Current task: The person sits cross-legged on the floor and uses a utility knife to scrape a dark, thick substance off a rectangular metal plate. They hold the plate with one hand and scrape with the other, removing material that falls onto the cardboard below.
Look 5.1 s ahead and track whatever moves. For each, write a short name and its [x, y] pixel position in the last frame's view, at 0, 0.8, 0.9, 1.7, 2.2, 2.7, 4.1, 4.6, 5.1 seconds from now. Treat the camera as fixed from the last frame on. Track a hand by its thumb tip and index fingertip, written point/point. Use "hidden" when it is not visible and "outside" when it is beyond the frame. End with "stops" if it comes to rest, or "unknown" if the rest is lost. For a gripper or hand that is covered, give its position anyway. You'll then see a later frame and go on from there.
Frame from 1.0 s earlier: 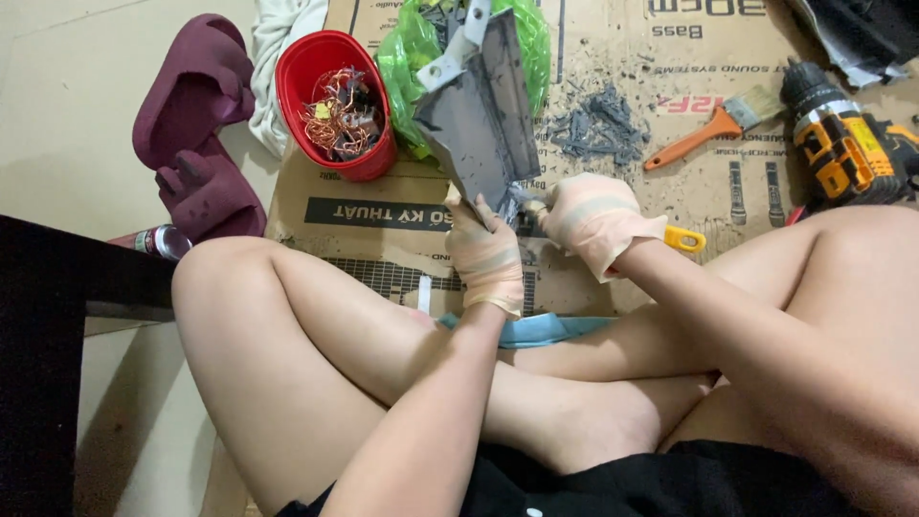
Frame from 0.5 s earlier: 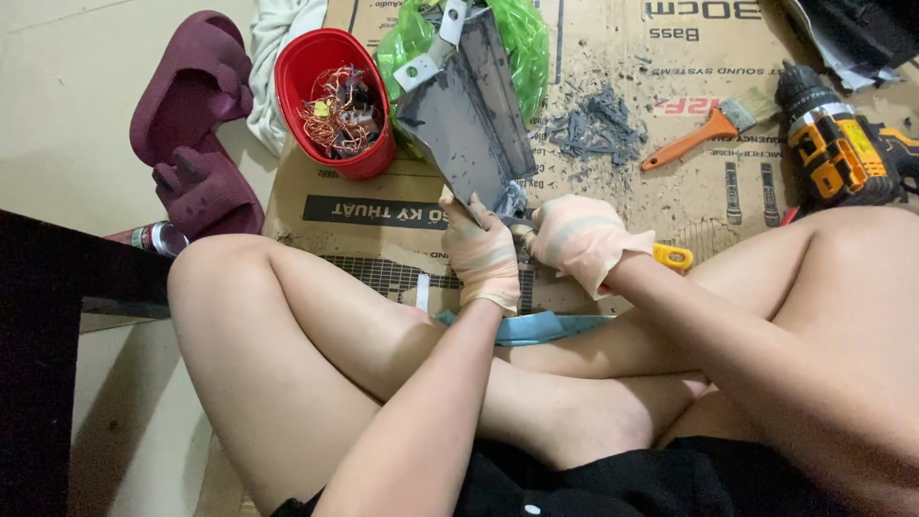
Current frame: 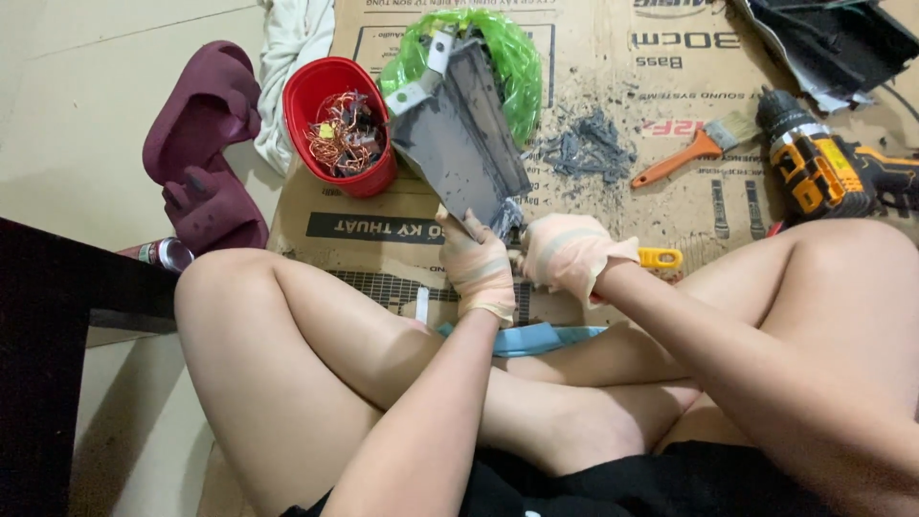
grey coated metal plate: [459, 136] [480, 120] [483, 121] [482, 116] [473, 110] [469, 110] [449, 130] [469, 135] [461, 130]
yellow-handled utility knife: [609, 256] [628, 224] [628, 224] [628, 224] [628, 224] [628, 224] [628, 224] [628, 224] [623, 196]
left hand: [468, 212]/[454, 211] [479, 199]/[467, 197] [479, 203]/[468, 201] [484, 202]/[468, 199] [478, 195]/[468, 196] [477, 194]/[467, 197] [462, 194]/[456, 193] [474, 188]/[466, 193] [467, 187]/[460, 193]
right hand: [520, 265]/[539, 257] [516, 244]/[521, 226] [518, 246]/[519, 227] [512, 223]/[517, 216] [516, 222]/[515, 213] [511, 211]/[516, 208] [593, 128]/[572, 130] [575, 273]/[531, 250] [620, 202]/[627, 198]

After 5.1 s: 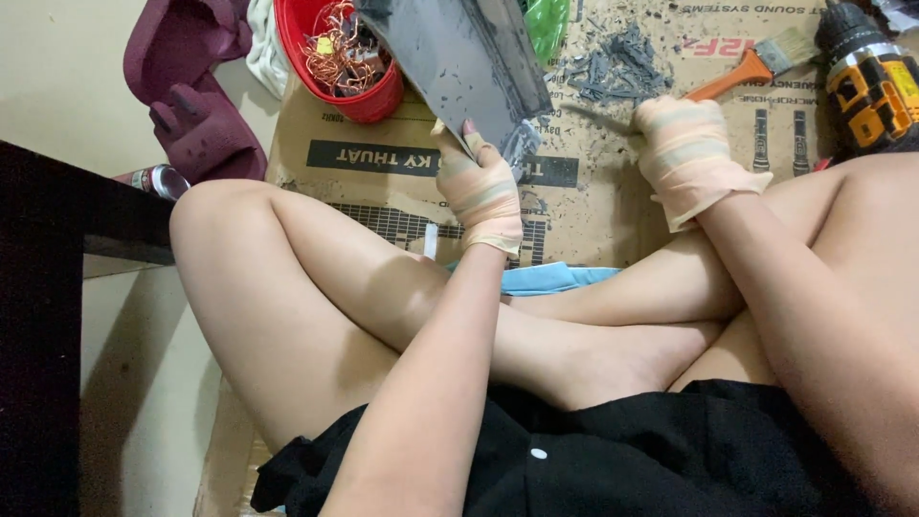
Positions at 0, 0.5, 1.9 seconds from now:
grey coated metal plate: [459, 55] [485, 65] [501, 80]
yellow-handled utility knife: [639, 132] [615, 160] [625, 181]
left hand: [467, 121]/[459, 129] [482, 132]/[471, 133] [492, 148]/[482, 153]
right hand: [636, 141]/[644, 137] [571, 175]/[593, 146] [530, 168]/[539, 167]

